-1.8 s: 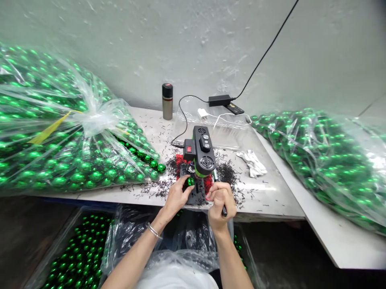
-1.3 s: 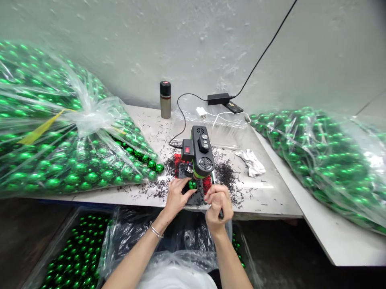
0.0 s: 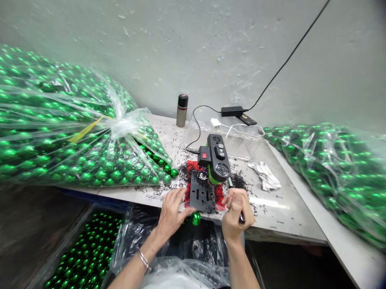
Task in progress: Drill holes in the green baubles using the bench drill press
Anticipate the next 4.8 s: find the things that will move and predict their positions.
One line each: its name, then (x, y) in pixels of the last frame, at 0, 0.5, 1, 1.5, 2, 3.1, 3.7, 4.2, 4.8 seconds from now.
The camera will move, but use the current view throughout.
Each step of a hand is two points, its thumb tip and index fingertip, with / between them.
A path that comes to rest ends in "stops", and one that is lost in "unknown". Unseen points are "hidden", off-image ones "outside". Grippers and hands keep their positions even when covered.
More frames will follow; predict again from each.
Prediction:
drill press lever with black grip: (239, 211) (236, 212) (237, 212) (237, 213) (227, 216) (236, 212) (234, 214) (236, 212) (240, 211)
shiny green bauble: (174, 173) (177, 173) (194, 185) (202, 190) (204, 192) (181, 223) hidden hidden hidden
shiny green bauble: hidden hidden (173, 169) (173, 169) (173, 169) (173, 169) (176, 169) (192, 180) (204, 191)
left hand: (193, 205)/(188, 187) (179, 174)/(179, 169) (197, 185)/(194, 182) (204, 194)/(203, 186) (205, 195)/(204, 186) (179, 184)/(178, 176) (177, 171)/(177, 161) (191, 177)/(191, 174) (205, 195)/(205, 187)
right hand: (237, 195)/(228, 207) (233, 198)/(224, 208) (233, 198)/(225, 210) (232, 200)/(224, 210) (226, 208)/(218, 214) (233, 199)/(225, 212) (231, 200)/(222, 211) (232, 200)/(224, 211) (235, 195)/(227, 209)

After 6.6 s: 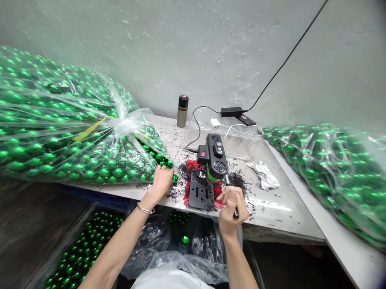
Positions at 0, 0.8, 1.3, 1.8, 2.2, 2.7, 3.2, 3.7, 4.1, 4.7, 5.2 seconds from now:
shiny green bauble: (174, 178) (192, 182) (203, 188) (204, 190) (204, 189) (190, 216) hidden hidden hidden hidden hidden
shiny green bauble: hidden (171, 169) (171, 169) (171, 169) (171, 169) (171, 169) (177, 169) (196, 185) (203, 188) (194, 195) (194, 198)
left hand: (172, 171)/(172, 177) (195, 182)/(193, 177) (205, 192)/(204, 185) (205, 193)/(204, 185) (206, 193)/(205, 186) (186, 195)/(185, 183) (180, 174)/(179, 166) (200, 189)/(198, 183) (204, 192)/(202, 185) (191, 201)/(192, 198) (191, 204)/(195, 199)
right hand: (231, 194)/(222, 203) (230, 196)/(220, 205) (229, 197)/(222, 206) (225, 206)/(217, 210) (226, 204)/(218, 210) (233, 194)/(226, 208) (231, 197)/(224, 209) (229, 197)/(223, 208) stops

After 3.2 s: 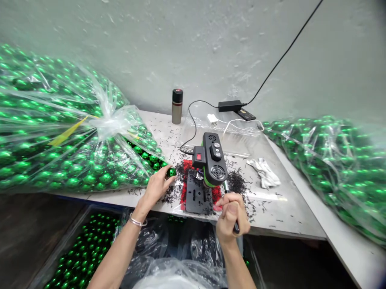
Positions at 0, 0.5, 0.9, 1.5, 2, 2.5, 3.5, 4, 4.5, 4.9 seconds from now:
drill press lever with black grip: (234, 218) (235, 219) (235, 218) (234, 221) (233, 221) (244, 203) (240, 207) stops
shiny green bauble: (172, 172) (193, 189) (200, 192) (190, 203) (189, 207) (185, 226) hidden hidden hidden hidden
shiny green bauble: hidden (165, 167) (165, 167) (165, 167) (165, 167) (165, 167) (165, 167) (167, 167) (163, 171) (177, 182)
left hand: (176, 176)/(174, 168) (197, 192)/(195, 185) (202, 195)/(200, 186) (187, 207)/(188, 205) (187, 211)/(191, 206) (186, 231)/(184, 225) (158, 198)/(162, 190) (168, 170)/(168, 168) (163, 172)/(165, 164) (174, 181)/(177, 180)
right hand: (230, 204)/(222, 218) (228, 205)/(221, 217) (227, 206)/(220, 217) (226, 206)/(220, 217) (227, 206)/(220, 218) (218, 212)/(232, 196) unknown

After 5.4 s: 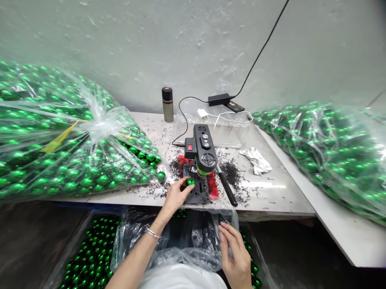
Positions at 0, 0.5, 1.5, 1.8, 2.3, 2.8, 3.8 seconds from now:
drill press lever with black grip: (228, 189) (228, 189) (218, 199) (215, 202) (228, 194) (225, 198) (224, 199)
shiny green bauble: (191, 183) (196, 184) (198, 184) (197, 183) (190, 194) hidden hidden
shiny green bauble: (161, 176) (161, 176) (161, 176) (161, 176) (161, 176) (161, 170) (194, 182)
left hand: (192, 185)/(190, 178) (197, 186)/(195, 179) (199, 188)/(198, 180) (200, 188)/(198, 179) (193, 197)/(189, 183) (170, 175)/(165, 178) (195, 185)/(195, 177)
right hand: (224, 237)/(217, 228) (230, 222)/(225, 213) unknown

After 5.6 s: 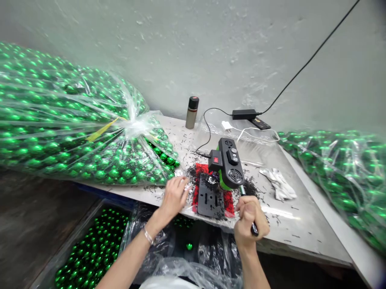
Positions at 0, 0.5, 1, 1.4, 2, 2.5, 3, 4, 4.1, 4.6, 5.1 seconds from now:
drill press lever with black grip: (251, 220) (250, 219) (248, 219) (247, 220) (248, 220) (256, 217) (253, 219) (236, 220) (243, 223) (250, 219) (250, 219)
shiny green bauble: hidden hidden (176, 164) (174, 157) (195, 180) (208, 191) (212, 196) (213, 196) (213, 196) (189, 232) hidden
shiny green bauble: hidden hidden hidden (168, 168) (186, 190) (200, 192) hidden hidden hidden (176, 249) (180, 212)
left hand: (188, 188)/(191, 180) (172, 163)/(174, 161) (174, 165)/(177, 163) (175, 150)/(176, 157) (193, 177)/(195, 176) (211, 195)/(209, 187) (214, 201)/(214, 189) (216, 201)/(215, 191) (216, 200)/(215, 191) (190, 226)/(189, 237) (190, 213)/(188, 202)
right hand: (248, 205)/(240, 220) (247, 205)/(239, 219) (244, 206)/(237, 218) (243, 207)/(237, 219) (243, 207)/(237, 220) (250, 200)/(241, 213) (248, 203)/(241, 217) (234, 213)/(227, 219) (241, 210)/(233, 219) (249, 205)/(239, 219) (249, 206)/(238, 219)

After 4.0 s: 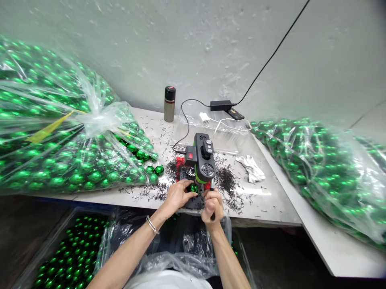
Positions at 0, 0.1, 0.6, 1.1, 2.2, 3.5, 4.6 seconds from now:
drill press lever with black grip: (213, 209) (218, 210) (224, 206) (223, 207) (222, 207) (211, 208) (225, 205)
shiny green bauble: (194, 188) (193, 188) (172, 226) hidden hidden hidden hidden
shiny green bauble: hidden hidden (159, 246) (160, 210) (188, 186) (194, 187) hidden
left hand: (196, 192)/(196, 183) (196, 192)/(195, 183) (172, 221)/(172, 232) (170, 209)/(168, 198) (192, 190)/(189, 181) (196, 191)/(194, 183) (162, 172)/(164, 170)
right hand: (211, 203)/(205, 209) (217, 199)/(210, 208) (223, 193)/(214, 208) (223, 194)/(213, 208) (220, 196)/(211, 207) (210, 204)/(204, 207) (221, 192)/(214, 202)

